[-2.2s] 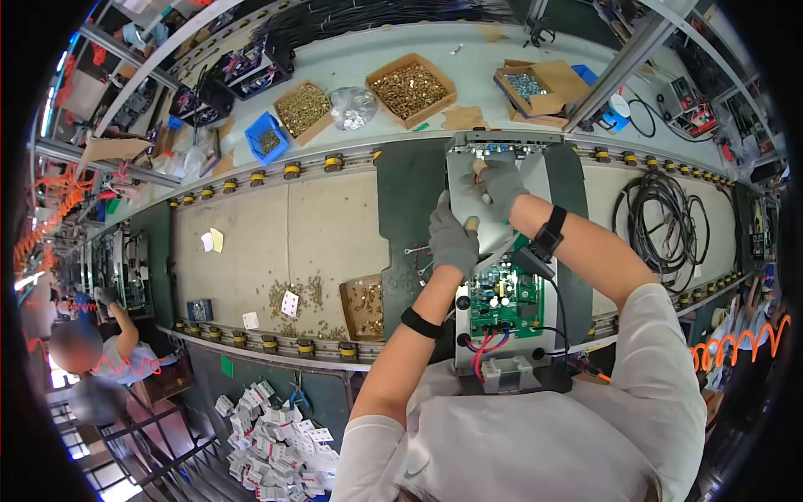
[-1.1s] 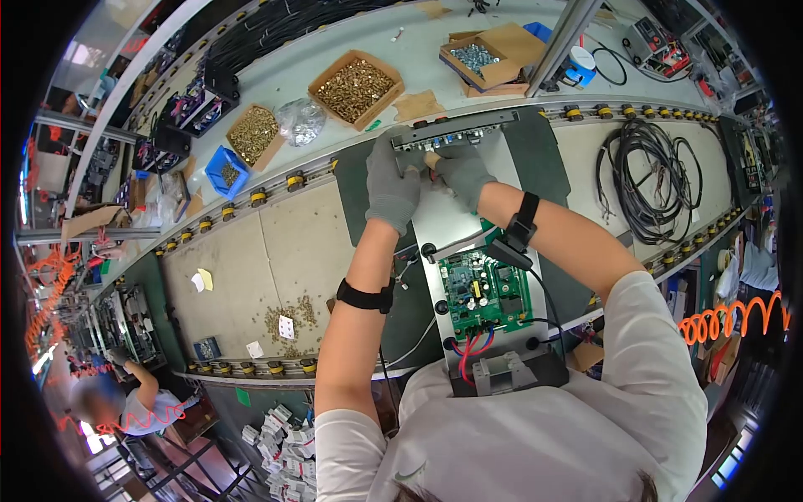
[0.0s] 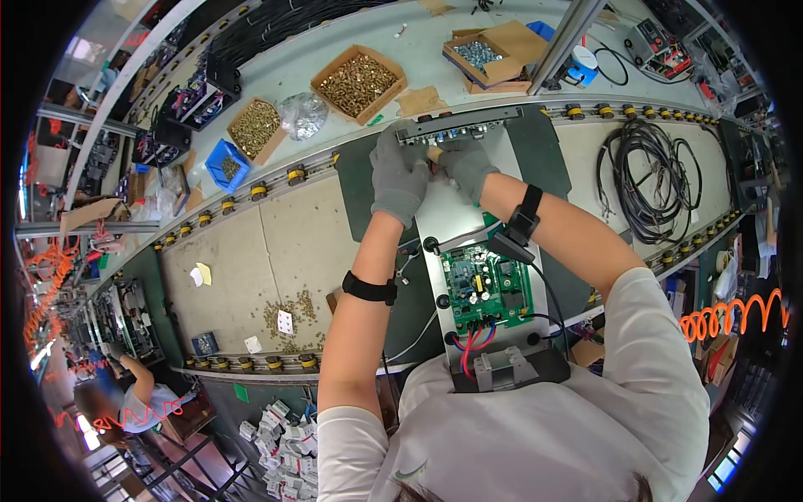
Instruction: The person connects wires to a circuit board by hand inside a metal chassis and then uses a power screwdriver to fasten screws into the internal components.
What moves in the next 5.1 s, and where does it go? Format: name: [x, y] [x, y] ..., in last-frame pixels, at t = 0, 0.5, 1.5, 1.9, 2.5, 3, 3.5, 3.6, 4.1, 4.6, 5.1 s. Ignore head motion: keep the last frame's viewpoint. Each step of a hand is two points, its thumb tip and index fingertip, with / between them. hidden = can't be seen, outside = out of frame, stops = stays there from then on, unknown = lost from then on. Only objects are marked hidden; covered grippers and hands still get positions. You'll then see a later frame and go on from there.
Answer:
flat gray ribbon cable: [464, 238] [464, 238] [488, 225] [507, 193] [469, 186] [465, 186] [472, 235] stops
gray wires with white connectors: [417, 336] [417, 336] [417, 336] [417, 336] [417, 336] [417, 336] [417, 336] [417, 336] [427, 332] [408, 343] [392, 343]
left hand: [418, 165]/[398, 130] [416, 164]/[396, 128] [446, 291]/[434, 275] [412, 279]/[408, 264] [431, 281]/[429, 266] [425, 280]/[425, 266] [394, 313]/[392, 301] [403, 315]/[397, 303] [435, 335]/[425, 319] [396, 343]/[393, 327] [377, 342]/[380, 326]
right hand: [429, 149]/[432, 164] [431, 146]/[431, 158] [473, 292]/[460, 277] [501, 252]/[501, 241] [469, 243]/[467, 241] [468, 247]/[466, 239] [511, 282]/[482, 252] [513, 292]/[490, 263] [544, 375]/[533, 356] [460, 405]/[452, 389] [461, 381]/[476, 387]

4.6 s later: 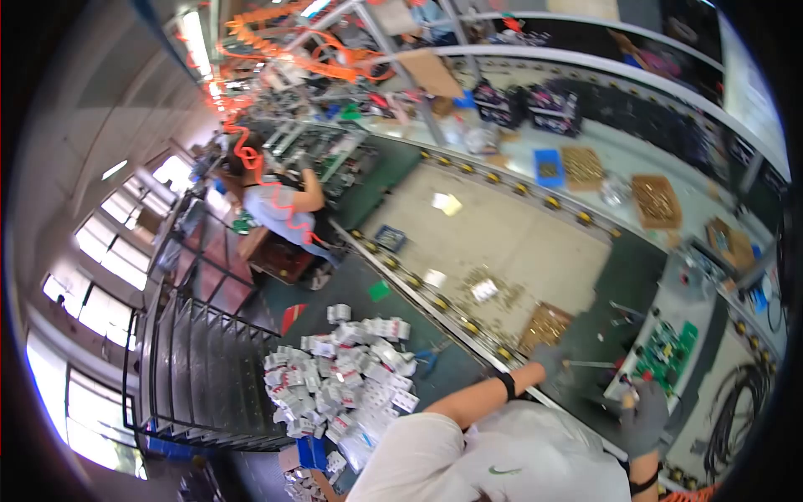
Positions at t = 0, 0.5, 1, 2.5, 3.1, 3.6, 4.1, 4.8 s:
metal chassis with green circuit board: [671, 329] [672, 332] [675, 335] [672, 346] stops
gray wires with white connectors: [590, 364] [580, 355] [606, 355] [637, 300] [635, 308] [607, 322] [611, 333] [612, 322]
left hand: [561, 368]/[568, 357] [550, 356]/[560, 350] [599, 339]/[604, 323] [634, 319]/[641, 313] [637, 324]/[643, 321] [612, 315]/[611, 315] [599, 330]/[606, 327] [595, 333]/[598, 340]
right hand: [630, 399]/[636, 383] [632, 391]/[633, 405] [634, 401]/[637, 417] [624, 331]/[629, 326] [624, 340]/[629, 333] [613, 373]/[618, 365] [588, 365]/[607, 348] [657, 416]/[677, 423]

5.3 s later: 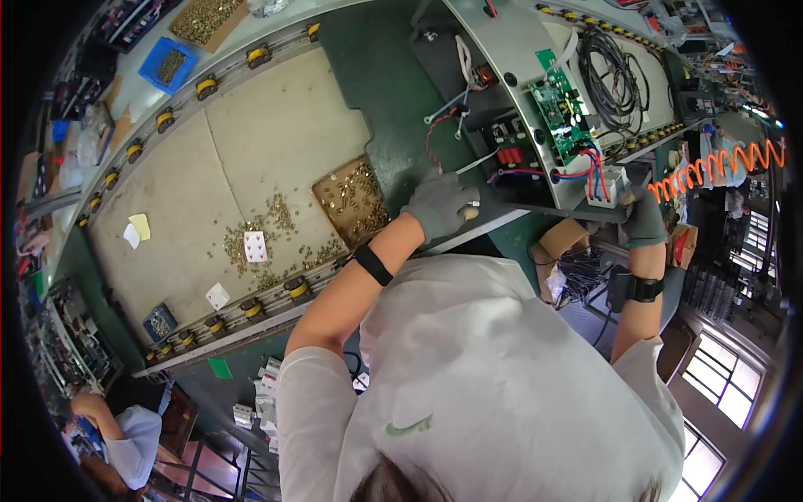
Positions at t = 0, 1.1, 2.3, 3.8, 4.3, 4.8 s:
metal chassis with green circuit board: [540, 90] [499, 109] [511, 106] [556, 126] stops
gray wires with white connectors: [474, 163] [506, 188] [522, 185] [502, 193] [495, 212] [505, 192]
left hand: [467, 209]/[471, 204] [537, 202]/[534, 188] [522, 190]/[511, 181] [510, 187]/[504, 177] [509, 193]/[507, 203] [481, 211]/[484, 211]
right hand: [631, 192]/[626, 189] [616, 174]/[615, 171] [616, 173]/[613, 169] [520, 181]/[511, 179] [522, 186]/[511, 185] [529, 180]/[518, 184]

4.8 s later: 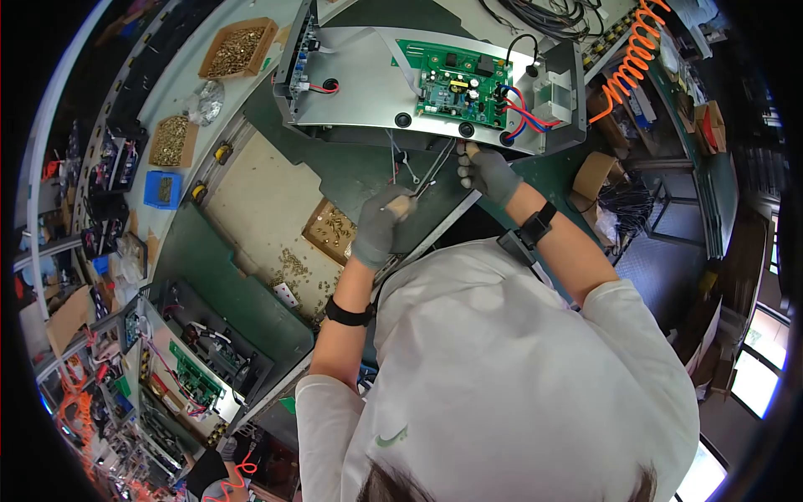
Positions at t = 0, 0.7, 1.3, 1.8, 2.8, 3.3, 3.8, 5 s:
gray wires with white connectors: [434, 169] [422, 167] [458, 159] [445, 152] [464, 175] [478, 164] [463, 166] [484, 138]
left hand: [400, 201]/[411, 198] [438, 171]/[419, 152] [457, 162]/[460, 144] [441, 152]/[435, 147] [464, 139]/[465, 138] [466, 152]/[466, 136] [453, 146]/[455, 141] [461, 142]/[459, 140]
right hand: [466, 143]/[457, 152] [444, 176]/[438, 163] [442, 178]/[441, 173] [478, 164]/[472, 141] [485, 172]/[476, 133] [491, 151]/[474, 126] [479, 135]/[471, 125] [514, 138]/[503, 136]

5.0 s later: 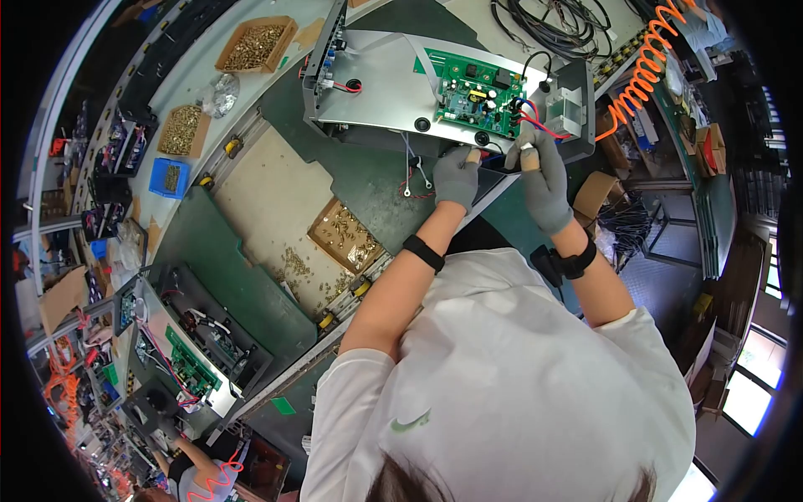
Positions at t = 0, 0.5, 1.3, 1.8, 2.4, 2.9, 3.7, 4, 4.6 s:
gray wires with white connectors: [497, 148] [489, 151] [483, 172] [478, 174] [477, 155] [484, 144] [481, 143] [478, 149] [482, 140]
left hand: [473, 151]/[471, 150] [477, 148]/[477, 147] [476, 156]/[478, 151] [481, 167]/[485, 155] [480, 160]/[472, 152] [482, 160]/[483, 151] [480, 151]/[481, 143] [477, 158]/[477, 152] [474, 151]/[470, 144]
right hand: [527, 147]/[517, 146] [516, 132]/[504, 134] [499, 140]/[490, 134] [480, 149]/[486, 130] [481, 142]/[483, 136] [482, 146]/[483, 139] [492, 148]/[482, 134] [487, 142]/[487, 134] [488, 143]/[494, 143]

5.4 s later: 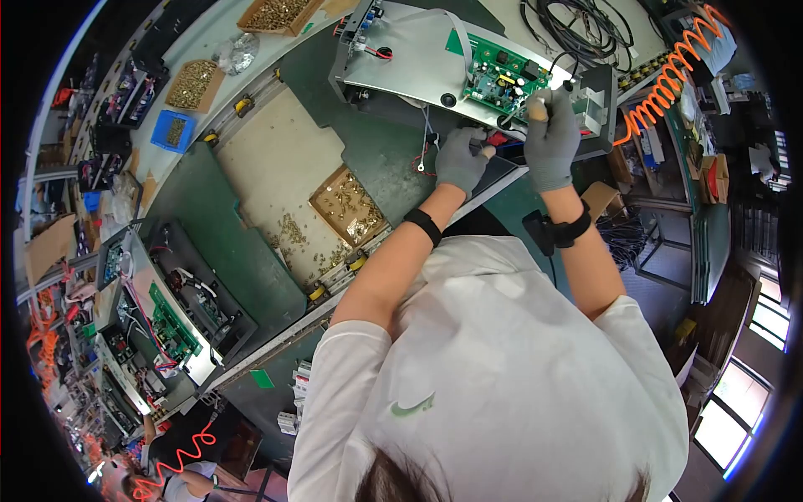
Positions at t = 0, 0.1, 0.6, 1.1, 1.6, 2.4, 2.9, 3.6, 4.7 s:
gray wires with white connectors: [512, 120] [514, 114] hidden hidden hidden hidden [479, 94] stops
twisted red and black wire with white plug: [418, 163] [418, 163] [418, 163] [430, 174] [443, 185] [439, 164] [437, 154] [424, 182] [441, 121]
left hand: [492, 152]/[481, 137] [498, 157]/[482, 145] [492, 153]/[486, 149] [469, 176]/[467, 175] [397, 221]/[393, 210] [404, 232]/[399, 221] [426, 164]/[411, 146] [420, 171]/[418, 162] [439, 126]/[439, 126]
right hand: [529, 102]/[533, 99] [530, 95]/[530, 95] [491, 108]/[487, 106] [477, 227]/[474, 210] [464, 193]/[452, 176] [432, 152]/[421, 140] [438, 151]/[441, 132] [433, 162]/[434, 146] [475, 121]/[475, 106]

